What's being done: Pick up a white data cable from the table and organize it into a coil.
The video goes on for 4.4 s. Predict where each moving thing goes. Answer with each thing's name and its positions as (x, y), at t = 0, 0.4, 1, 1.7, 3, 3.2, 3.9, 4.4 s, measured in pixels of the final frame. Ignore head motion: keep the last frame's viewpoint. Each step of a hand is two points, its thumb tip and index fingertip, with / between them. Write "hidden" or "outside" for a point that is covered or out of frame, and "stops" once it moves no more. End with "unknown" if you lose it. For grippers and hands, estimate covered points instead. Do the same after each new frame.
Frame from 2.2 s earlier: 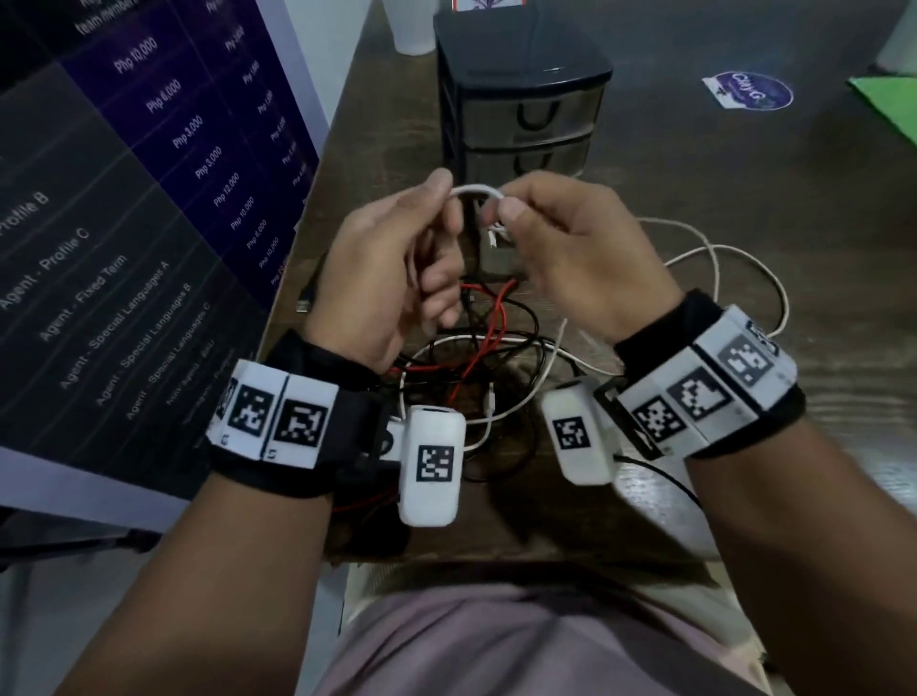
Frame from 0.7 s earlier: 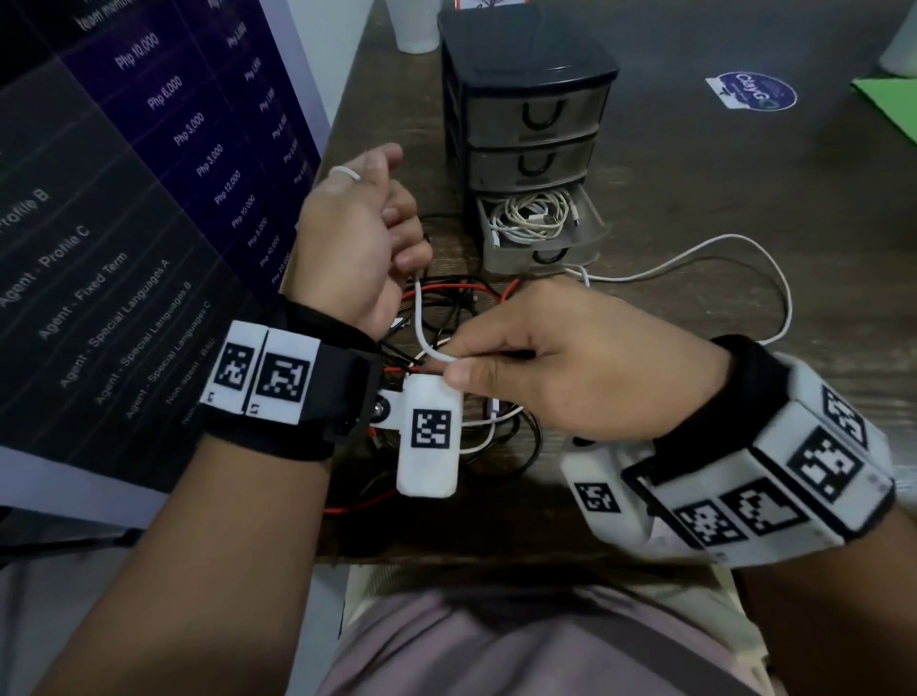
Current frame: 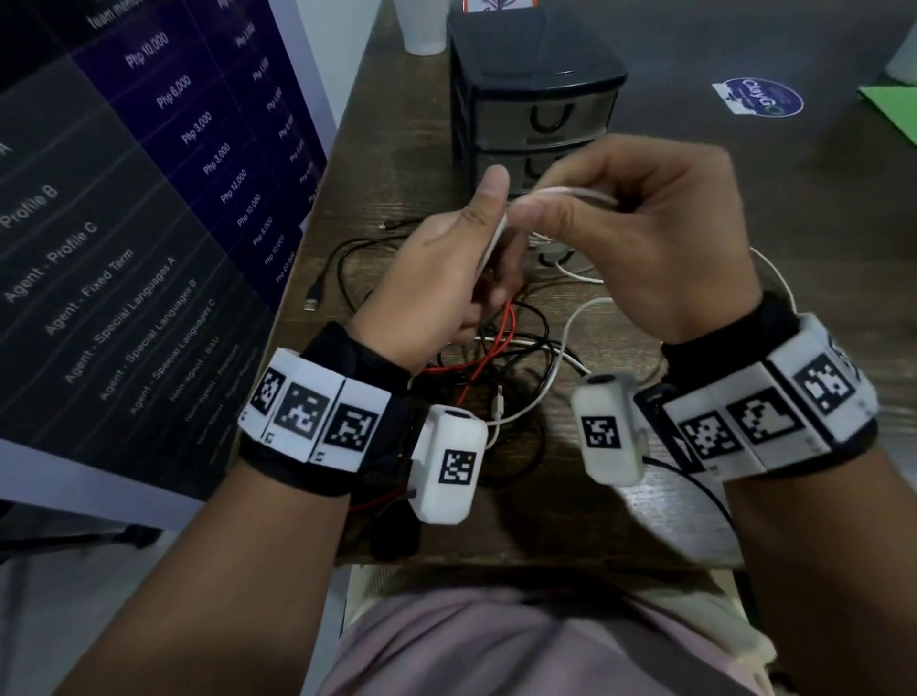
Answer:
white data cable: (523, 204) (450, 206) (522, 207) (526, 220) (533, 185) (483, 201) (480, 166) (530, 262)
left hand: (496, 165)/(514, 275) (452, 65)/(466, 178) (517, 157)/(495, 243) (505, 102)/(494, 210) (551, 188)/(498, 271) (502, 86)/(494, 206) (538, 183)/(508, 243) (551, 200)/(523, 328)
right hand: (510, 202)/(530, 206) (516, 204)/(513, 250) (555, 169)/(572, 162) (524, 202)/(532, 248) (559, 156)/(560, 166) (520, 187)/(508, 247) (500, 276)/(502, 290) (492, 271)/(500, 255)

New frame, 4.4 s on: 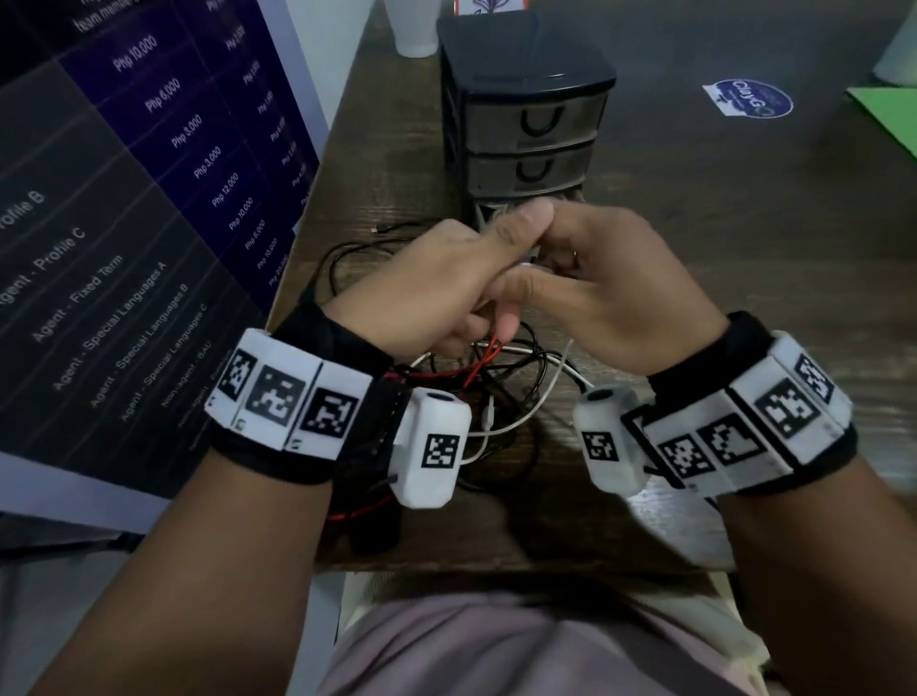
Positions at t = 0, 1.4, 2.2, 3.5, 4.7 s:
white data cable: (519, 267) (511, 280) (518, 275) (500, 250) (512, 297)
left hand: (539, 205)/(513, 333) (492, 191)/(490, 256) (515, 227)/(518, 260) (484, 197)/(508, 236) (515, 229)/(517, 287)
right hand: (481, 277)/(489, 260) (514, 265)/(535, 195) (530, 242)/(549, 185) (516, 216)/(513, 214) (564, 206)/(561, 197)

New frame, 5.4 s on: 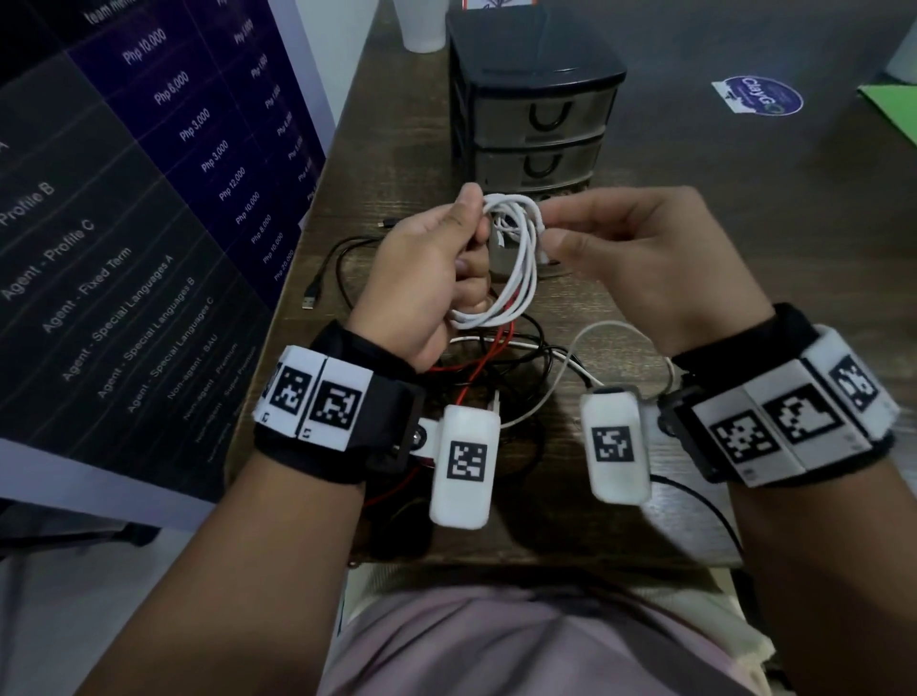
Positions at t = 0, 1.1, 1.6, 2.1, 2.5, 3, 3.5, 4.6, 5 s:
white data cable: (504, 261) (509, 264) (498, 260) (501, 269) (513, 277) (516, 268) (501, 258) (492, 261) (489, 257)
left hand: (470, 189)/(480, 239) (493, 189)/(524, 236) (476, 194)/(504, 241) (482, 203)/(518, 245) (493, 211)/(514, 262) (494, 200)/(509, 254) (474, 199)/(503, 243) (452, 197)/(472, 245) (442, 195)/(463, 245)
right hand: (540, 238)/(526, 212) (519, 248)/(507, 253) (533, 251)/(515, 240) (533, 253)/(507, 254) (529, 282)/(516, 250) (529, 289)/(521, 263) (541, 248)/(497, 252) (529, 205)/(508, 218) (533, 173)/(518, 186)

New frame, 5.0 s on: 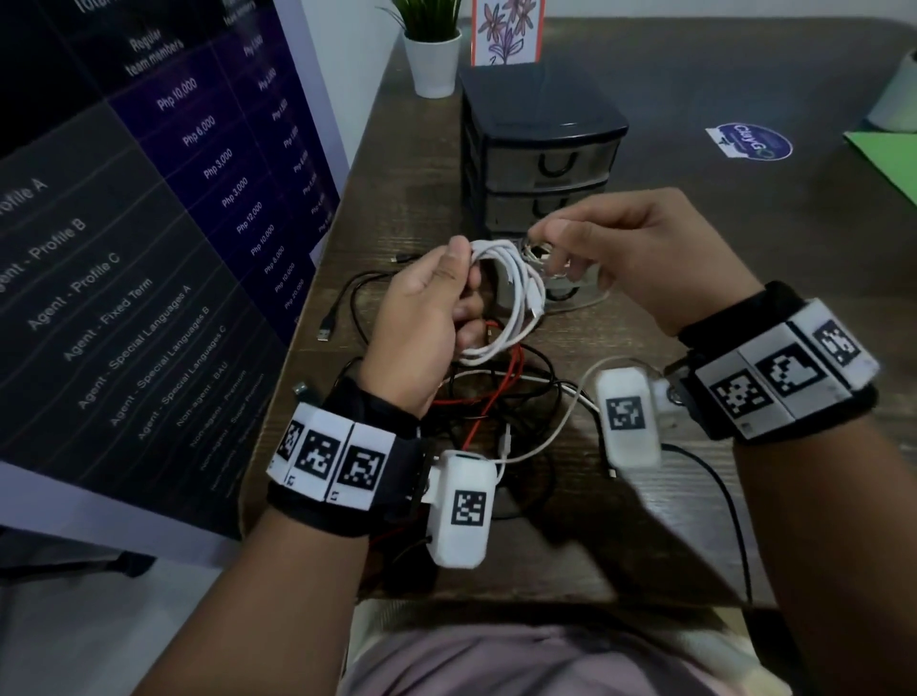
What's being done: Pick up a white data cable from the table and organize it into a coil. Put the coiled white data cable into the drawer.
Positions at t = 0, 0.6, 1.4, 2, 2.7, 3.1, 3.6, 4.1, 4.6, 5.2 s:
white data cable: (504, 299) (507, 400) (508, 402) (530, 330) (539, 222) (526, 220) (530, 218) (519, 211) (532, 212) (532, 212)
translucent plastic drawer: (533, 209) (538, 208) (560, 255) stops
left hand: (461, 240)/(480, 287) (513, 338)/(500, 382) (507, 342)/(501, 383) (499, 265)/(516, 308) (486, 367)/(474, 356) (483, 362)/(478, 357) (482, 362)/(474, 346) (481, 361)/(474, 351) (476, 368)/(472, 349) (543, 377)/(558, 363)
right hand: (547, 222)/(532, 234) (533, 240)/(545, 198) (569, 279)/(568, 295) (530, 276)/(526, 295) (574, 214)/(577, 210) (549, 216)/(554, 209) (562, 219)/(552, 201) (555, 228)/(536, 231) (544, 134)/(503, 134) (597, 233)/(579, 227)

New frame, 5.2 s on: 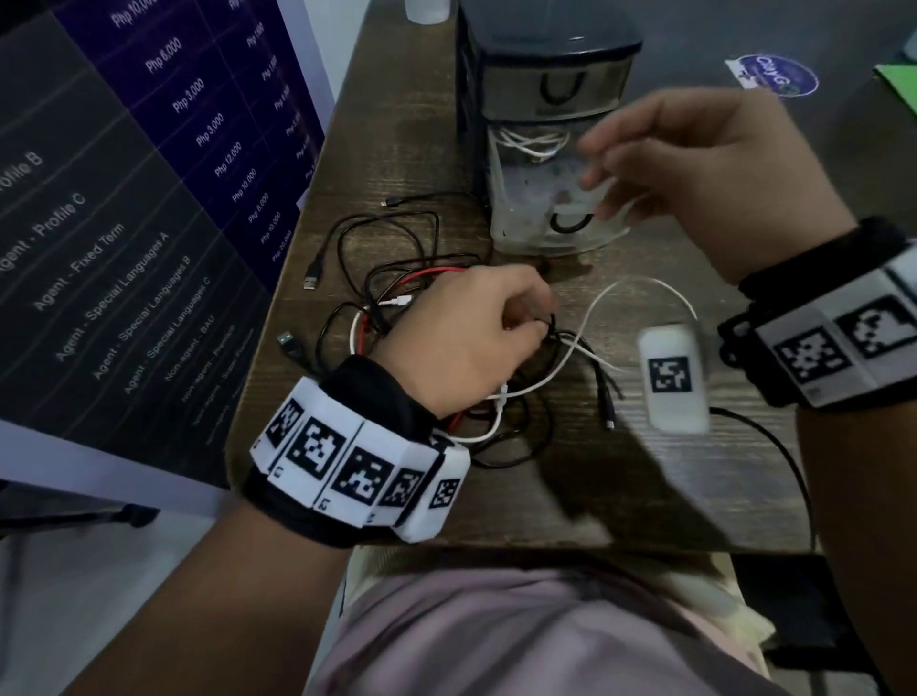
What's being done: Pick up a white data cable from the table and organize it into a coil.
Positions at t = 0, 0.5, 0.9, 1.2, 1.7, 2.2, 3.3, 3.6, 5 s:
white data cable: (572, 344) (580, 300) (660, 199) (658, 199) (627, 234) (538, 260) (577, 161) (556, 176) (570, 170)
left hand: (542, 322)/(559, 308) (564, 371)/(561, 323) (526, 301)/(545, 325) (488, 256)/(482, 292) (499, 245)/(507, 261) (522, 304)/(530, 309) (538, 190)/(493, 300) (576, 239)/(590, 344) (545, 182)/(501, 287)
right hand: (607, 158)/(587, 149) (592, 279)/(578, 273) (831, 86)/(798, 78) (870, 115)/(846, 98) (729, 173)/(714, 127) (548, 215)/(572, 247) (617, 163)/(595, 137) (595, 153)/(608, 189) (566, 155)/(565, 172)

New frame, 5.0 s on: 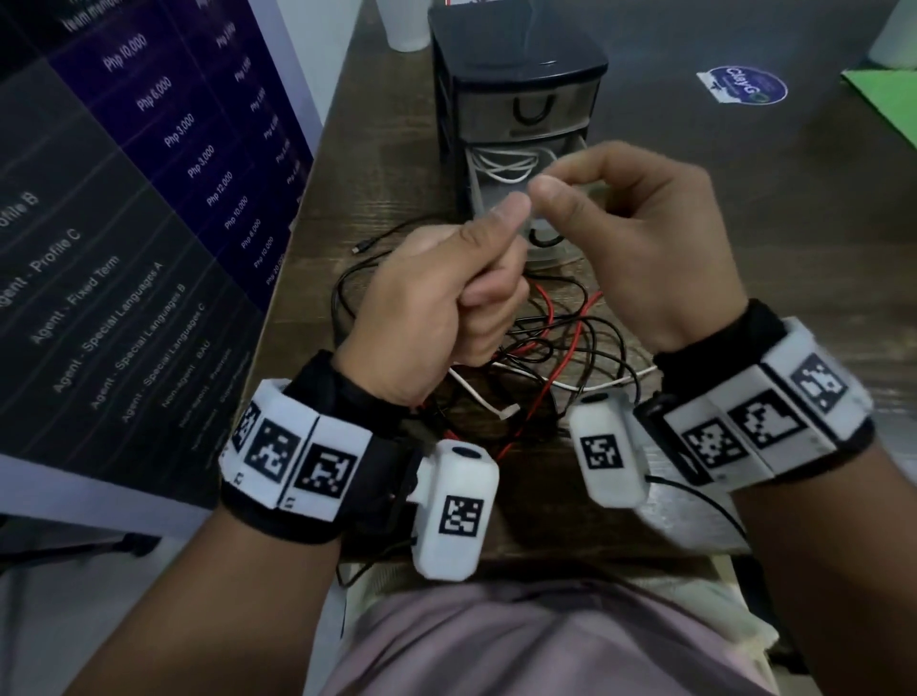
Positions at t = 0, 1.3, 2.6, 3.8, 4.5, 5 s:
white data cable: (527, 194) (532, 203) (517, 226) (467, 238) (497, 215) (479, 221)
left hand: (508, 205)/(470, 306) (497, 204)/(471, 298) (506, 181)/(490, 302) (507, 225)/(490, 298) (479, 163)/(439, 259) (456, 165)/(402, 248)
right hand: (529, 178)/(530, 193) (554, 174)/(545, 179) (532, 216)/(530, 231) (508, 286)/(485, 317) (514, 236)/(505, 259) (484, 283)/(456, 221)

